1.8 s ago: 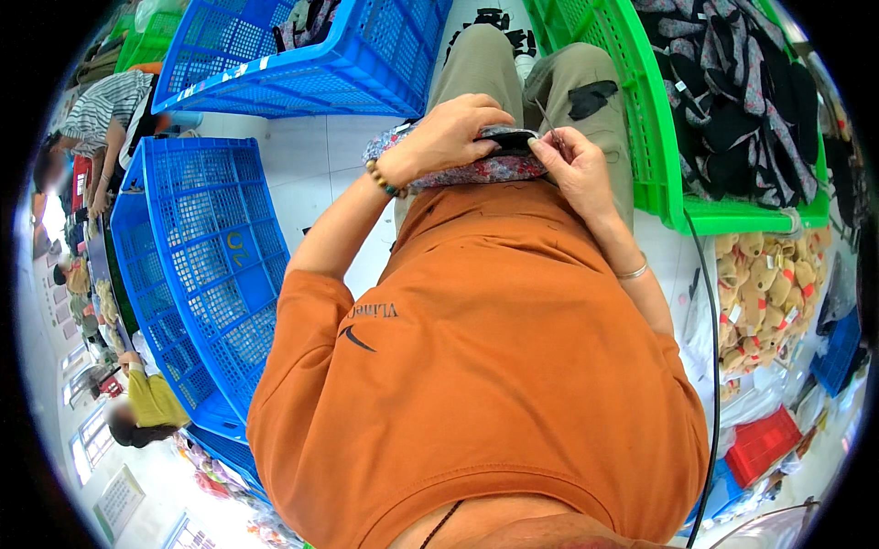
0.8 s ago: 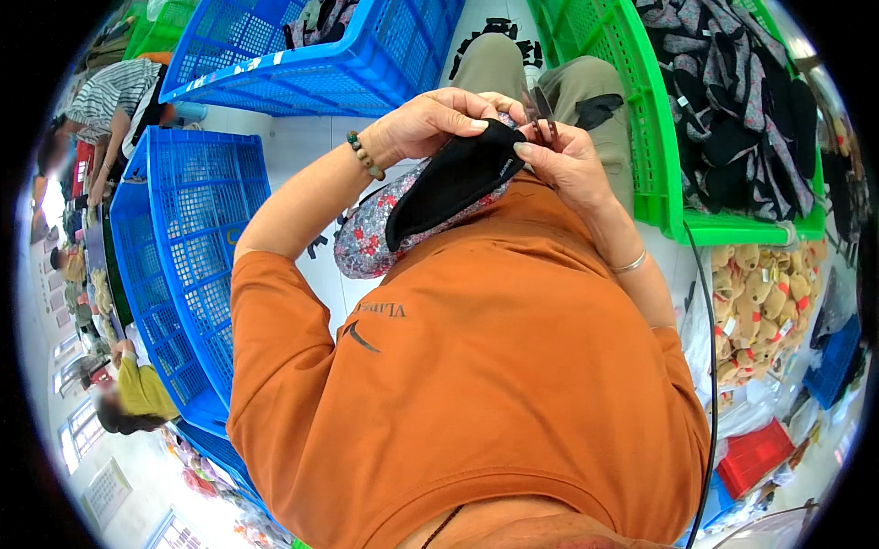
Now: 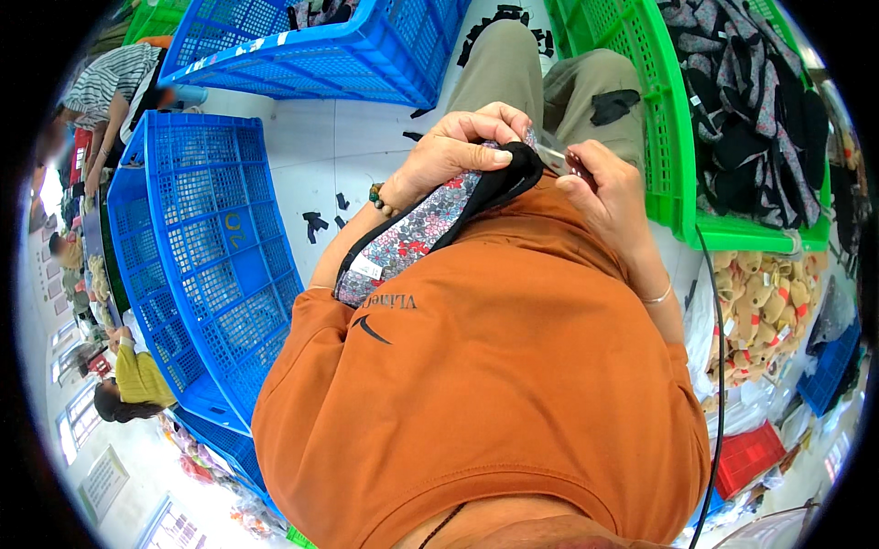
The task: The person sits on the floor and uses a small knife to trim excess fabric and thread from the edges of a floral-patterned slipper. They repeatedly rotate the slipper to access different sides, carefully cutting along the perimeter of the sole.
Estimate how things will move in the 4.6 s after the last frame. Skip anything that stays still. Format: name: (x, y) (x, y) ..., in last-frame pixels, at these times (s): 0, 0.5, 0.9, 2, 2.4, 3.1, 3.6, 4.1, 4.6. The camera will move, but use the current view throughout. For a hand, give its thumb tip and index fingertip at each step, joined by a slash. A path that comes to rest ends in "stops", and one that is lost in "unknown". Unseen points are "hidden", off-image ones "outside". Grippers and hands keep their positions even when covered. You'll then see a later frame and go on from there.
floral slipper with black sole: (429, 220) (432, 222) (432, 222) (432, 219) (425, 211) (431, 199) (427, 212) (418, 206) (419, 200)
small metal thread snips: (563, 161) (563, 169) (560, 166) (568, 139) (581, 118) (531, 148) (551, 121) (554, 125) (569, 113)
left hand: (507, 160)/(520, 157) (515, 161)/(523, 157) (515, 161)/(524, 156) (507, 153)/(516, 147) (496, 138)/(504, 134) (480, 125)/(511, 112) (499, 137)/(512, 130) (491, 120)/(527, 124) (479, 119)/(508, 124)
right hand: (546, 181)/(568, 167) (558, 185)/(592, 190) (554, 181)/(588, 187) (565, 154)/(576, 165) (553, 144)/(555, 151) (529, 157)/(552, 149) (509, 147)/(541, 139) (521, 161)/(521, 123) (540, 144)/(535, 119)

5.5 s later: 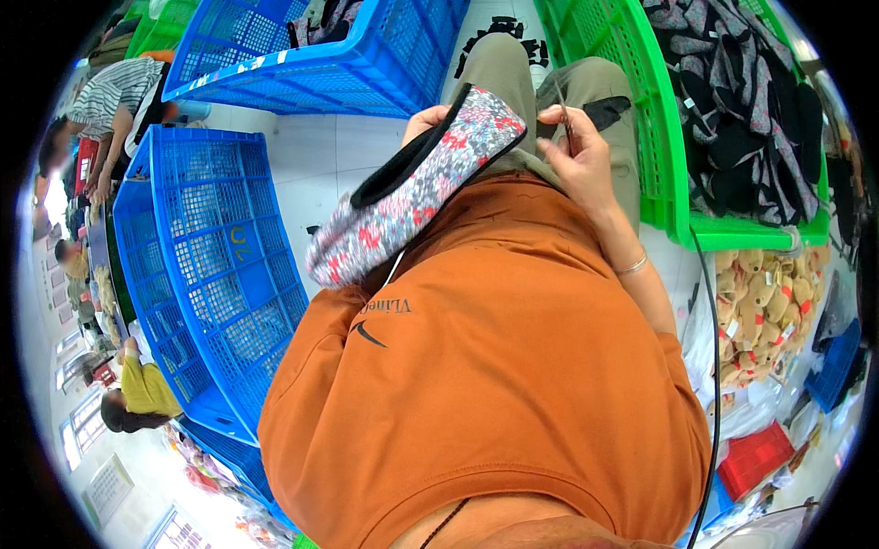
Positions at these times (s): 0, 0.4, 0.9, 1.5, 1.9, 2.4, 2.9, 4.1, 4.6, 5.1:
floral slipper with black sole: (416, 185) (464, 86) (447, 109) (470, 122) (456, 138) (460, 141) (459, 136) (462, 145) stops
small metal thread snips: (566, 121) (556, 140) (573, 120) (555, 63) (561, 107) (563, 110) (541, 90) (550, 114) (573, 98) (610, 109)
left hand: (458, 122)/(481, 112) (443, 98)/(488, 106) (443, 102)/(458, 87) (459, 130)/(485, 110) (435, 138)/(471, 115) (438, 141)/(474, 116) (451, 141)/(472, 115) (446, 149)/(476, 122) (448, 152)/(477, 124) (442, 158)/(461, 125)
right hand: (540, 142)/(542, 123) (526, 151)/(539, 141) (552, 131)/(551, 138) (536, 76)/(542, 76) (559, 111)/(562, 109) (547, 118)/(564, 107) (531, 99)/(544, 96) (537, 123)/(556, 114) (566, 109)/(570, 115) (583, 91)/(587, 95)

